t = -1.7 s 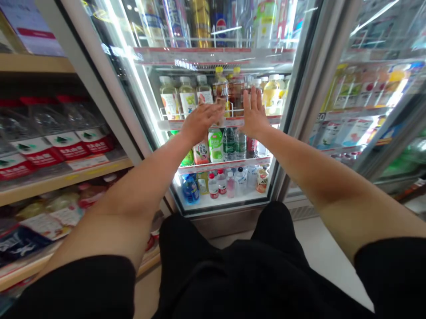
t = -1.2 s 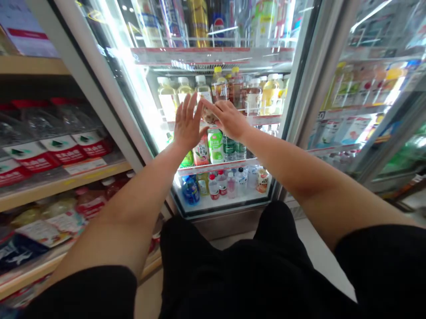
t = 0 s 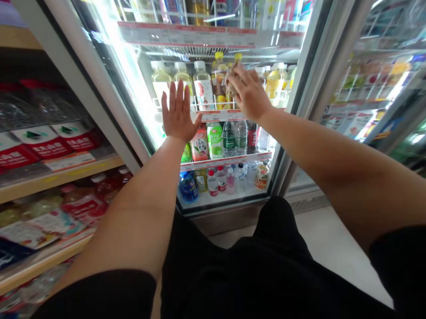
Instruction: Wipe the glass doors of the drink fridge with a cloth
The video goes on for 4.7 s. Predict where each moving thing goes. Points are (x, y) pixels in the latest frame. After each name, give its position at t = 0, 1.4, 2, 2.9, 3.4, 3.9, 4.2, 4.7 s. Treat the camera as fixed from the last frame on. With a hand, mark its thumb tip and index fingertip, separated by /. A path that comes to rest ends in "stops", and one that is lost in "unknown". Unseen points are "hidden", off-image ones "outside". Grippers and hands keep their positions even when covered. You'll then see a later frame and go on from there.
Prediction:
crumpled beige-brown cloth: (235, 81) (285, 82) (295, 97) (248, 100) (232, 93) (223, 69) (218, 82) (228, 85)
right hand: (236, 93)/(223, 77) (274, 88)/(276, 79) (291, 94)/(293, 87) (248, 101)/(239, 96) (234, 99)/(223, 97) (227, 79)/(216, 75) (219, 88)/(210, 87) (232, 95)/(220, 87)

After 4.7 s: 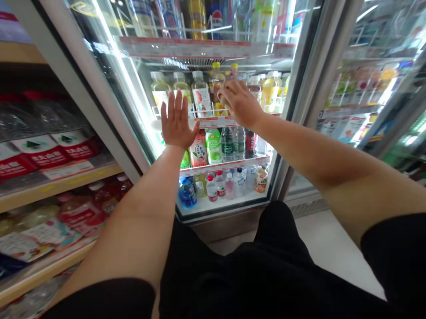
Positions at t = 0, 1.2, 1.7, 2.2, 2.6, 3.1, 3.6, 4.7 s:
crumpled beige-brown cloth: (225, 93) (259, 104) (272, 94) (274, 79) (248, 81) (221, 95) (215, 93) (248, 102)
right hand: (229, 102)/(217, 95) (260, 109)/(250, 100) (268, 100)/(262, 95) (267, 79)/(265, 79) (247, 87)/(239, 88) (226, 98)/(215, 96) (217, 97)/(207, 97) (249, 107)/(240, 103)

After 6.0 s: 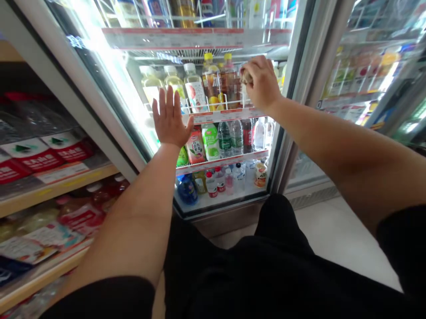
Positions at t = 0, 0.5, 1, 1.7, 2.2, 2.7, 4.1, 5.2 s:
crumpled beige-brown cloth: (248, 76) (215, 88) (209, 109) (226, 81) (243, 89) (269, 89) (208, 107) (211, 119)
left hand: (196, 117)/(173, 94) (196, 117)/(176, 93) (192, 116)/(180, 92) (190, 115)/(177, 93) (192, 117)/(177, 93) (192, 117)/(176, 93) (192, 117)/(181, 93) (213, 129)/(221, 118)
right hand: (245, 84)/(236, 76) (219, 98)/(208, 94) (210, 108)/(201, 106) (230, 92)/(218, 82) (248, 94)/(235, 87) (265, 94)/(260, 89) (212, 110)/(202, 103) (240, 141)/(239, 103)

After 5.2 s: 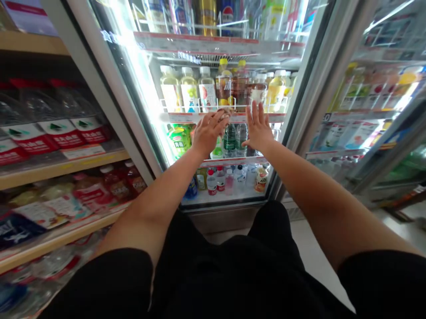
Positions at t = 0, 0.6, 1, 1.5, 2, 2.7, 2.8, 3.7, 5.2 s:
crumpled beige-brown cloth: (218, 119) (217, 123) (215, 129) (211, 123) (213, 123) (207, 142) (203, 133) (194, 140) (204, 130)
left hand: (219, 128)/(228, 119) (217, 134)/(224, 129) (215, 140)/(223, 133) (210, 132)/(218, 129) (210, 134)/(220, 127) (204, 149)/(216, 146) (199, 142)/(210, 138) (189, 148)/(202, 144) (198, 139)/(210, 132)
right hand: (243, 143)/(246, 107) (237, 137)/(248, 102) (237, 136)/(248, 103) (237, 139)/(245, 105) (241, 140)/(246, 106) (240, 140)/(245, 106) (240, 140)/(245, 107) (245, 142)/(246, 107) (245, 142)/(244, 108)

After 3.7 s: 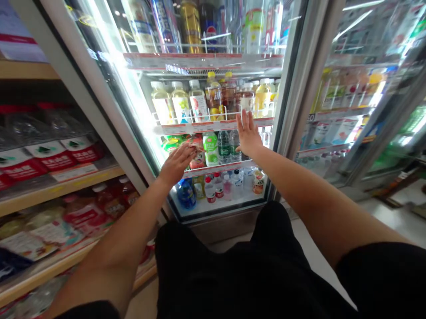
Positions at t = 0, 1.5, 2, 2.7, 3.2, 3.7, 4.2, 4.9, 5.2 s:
crumpled beige-brown cloth: (190, 149) (199, 138) (209, 139) (206, 118) (203, 113) (207, 114) (207, 113) (221, 143) (202, 107)
left hand: (185, 158)/(198, 153) (193, 148)/(205, 140) (204, 149)/(217, 142) (199, 131)/(212, 120) (199, 131)/(210, 118) (202, 130)/(214, 117) (203, 130)/(215, 116) (213, 149)/(227, 146) (198, 125)/(210, 110)

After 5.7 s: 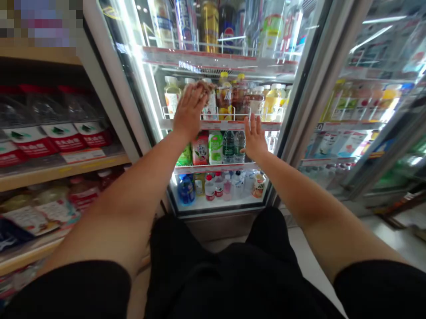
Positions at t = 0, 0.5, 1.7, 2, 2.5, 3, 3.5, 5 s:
crumpled beige-brown cloth: (202, 91) (221, 117) (206, 118) (200, 109) (196, 99) (192, 121) (196, 119) (226, 108)
left hand: (200, 114)/(208, 96) (216, 126)/(219, 110) (185, 134)/(177, 113) (177, 140)/(167, 121) (179, 140)/(171, 124) stops
right hand: (242, 148)/(244, 116) (224, 133)/(220, 104) (210, 124)/(201, 112) (197, 115)/(191, 104) (191, 108)/(188, 103) (195, 129)/(187, 126) (201, 127)/(186, 122) (227, 119)/(217, 109)

